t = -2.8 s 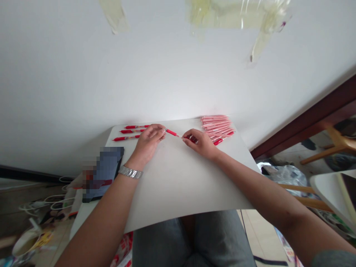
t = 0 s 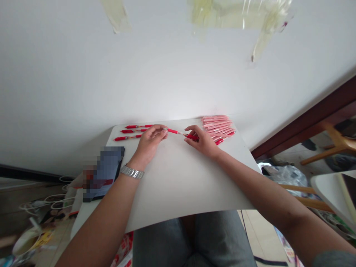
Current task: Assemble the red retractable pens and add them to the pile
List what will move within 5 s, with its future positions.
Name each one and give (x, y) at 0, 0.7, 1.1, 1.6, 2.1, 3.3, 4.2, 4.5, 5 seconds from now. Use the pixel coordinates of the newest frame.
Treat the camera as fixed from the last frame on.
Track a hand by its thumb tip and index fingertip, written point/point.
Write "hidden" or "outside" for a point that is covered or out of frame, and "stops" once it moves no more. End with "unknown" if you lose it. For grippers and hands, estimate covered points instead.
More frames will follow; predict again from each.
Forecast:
red retractable pen: (181, 134) (180, 132) (180, 132) (179, 131) (180, 132) (181, 132) (185, 131) (183, 139) (184, 143)
left hand: (168, 132)/(166, 129) (166, 130)/(163, 128) (166, 131)/(165, 128) (165, 129)/(163, 128) (166, 130)/(164, 128) (167, 131)/(165, 128) (172, 136)/(171, 134) (174, 136)/(177, 136) (183, 148)/(185, 145)
right hand: (185, 139)/(186, 132) (187, 138)/(187, 131) (188, 133)/(188, 136) (187, 136)/(188, 134) (187, 134)/(188, 136) (189, 133)/(189, 137) (196, 124)/(197, 127) (193, 128)/(193, 132) (189, 131)/(189, 131)

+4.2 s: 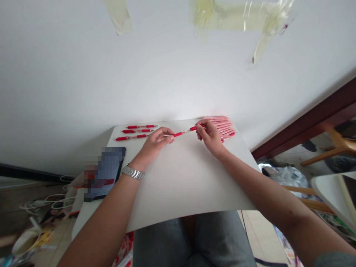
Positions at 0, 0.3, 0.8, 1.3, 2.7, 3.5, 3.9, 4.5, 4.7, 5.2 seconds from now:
red retractable pen: (186, 131) (184, 139) (185, 144) (185, 144) (185, 144) (185, 143) (185, 142) (188, 136) (198, 126) (212, 117)
left hand: (173, 137)/(172, 134) (175, 136)/(178, 136) (184, 148)/(185, 145) (186, 148)/(181, 144) (185, 147)/(178, 145) (185, 147)/(177, 145) (185, 146)/(177, 144) (180, 139)/(173, 138) (174, 134)/(169, 136) (172, 132)/(169, 135)
right hand: (197, 125)/(197, 127) (194, 128)/(194, 132) (190, 132)/(190, 131) (189, 134)/(190, 126) (187, 136)/(190, 128) (187, 135)/(191, 129) (188, 135)/(189, 127) (192, 132)/(189, 134) (200, 124)/(197, 123) (209, 119)/(205, 116)

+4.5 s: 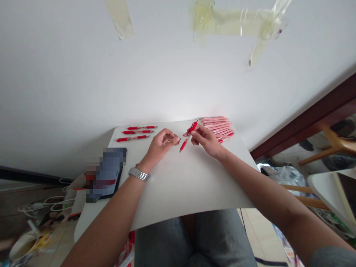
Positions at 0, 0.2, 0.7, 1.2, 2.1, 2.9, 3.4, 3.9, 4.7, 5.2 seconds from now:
red retractable pen: (189, 136) (198, 127) (212, 118) stops
left hand: (180, 139)/(174, 139) (174, 134)/(170, 136) (173, 133)/(170, 136) (173, 134)/(171, 137) (173, 134)/(171, 138) (174, 134)/(171, 138) (171, 135)/(170, 138) stops
right hand: (192, 132)/(189, 134) (200, 125)/(197, 124) (208, 120)/(205, 116) (214, 120)/(209, 116) (212, 122)/(209, 118) (210, 122)/(210, 120) (200, 126)/(197, 124) (188, 143)/(182, 138) (197, 137)/(195, 133) (202, 142)/(203, 142)

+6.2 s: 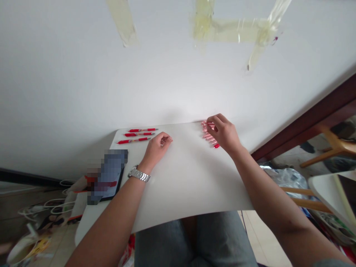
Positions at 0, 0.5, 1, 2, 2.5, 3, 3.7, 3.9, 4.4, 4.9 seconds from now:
left hand: (171, 138)/(170, 141) (172, 138)/(171, 142) (172, 138)/(171, 141) (172, 139)/(171, 142) (172, 139)/(170, 142) (172, 139)/(171, 142) (149, 140)/(150, 135) (148, 141)/(149, 137) (150, 140)/(153, 140) (147, 142)/(149, 139)
right hand: (210, 126)/(207, 125) (212, 125)/(206, 125) (210, 127)/(207, 127) (205, 129)/(201, 129) (190, 143)/(184, 139) (188, 150)/(182, 146) stops

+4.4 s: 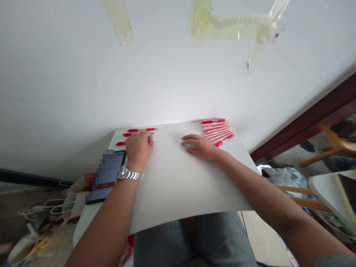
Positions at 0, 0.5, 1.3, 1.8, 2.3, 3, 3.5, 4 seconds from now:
red retractable pen: (131, 142) (131, 144) (135, 143) (154, 131) (168, 137) (185, 141) stops
left hand: (149, 140)/(152, 139) (147, 141)/(148, 139) (149, 139)/(154, 136) (160, 131)/(161, 126) (160, 129)/(156, 128) (175, 138)/(173, 134) (174, 137)/(174, 136) (175, 137)/(175, 137)
right hand: (187, 150)/(181, 146) (187, 150)/(181, 146) (187, 150)/(182, 146) (187, 150)/(181, 146) (185, 147)/(181, 142) (186, 143)/(181, 140) stops

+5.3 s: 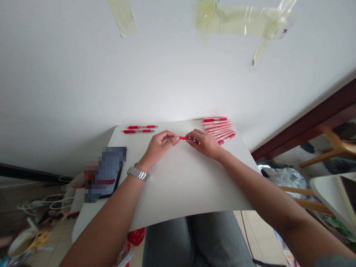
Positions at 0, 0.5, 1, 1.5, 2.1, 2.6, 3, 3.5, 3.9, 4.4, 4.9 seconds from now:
small metal pen tip cone: hidden hidden hidden hidden (175, 138) (173, 135) (173, 135) (174, 135) (174, 134) (169, 134) (164, 137)
left hand: (179, 139)/(178, 139) (179, 139)/(176, 142) (180, 139)/(178, 138) (181, 140)/(177, 138) (178, 137)/(175, 138) (176, 135)/(173, 136) (178, 137)/(174, 135) (176, 136)/(173, 134) (176, 135)/(173, 134) (172, 134)/(168, 132) (164, 136)/(165, 134)

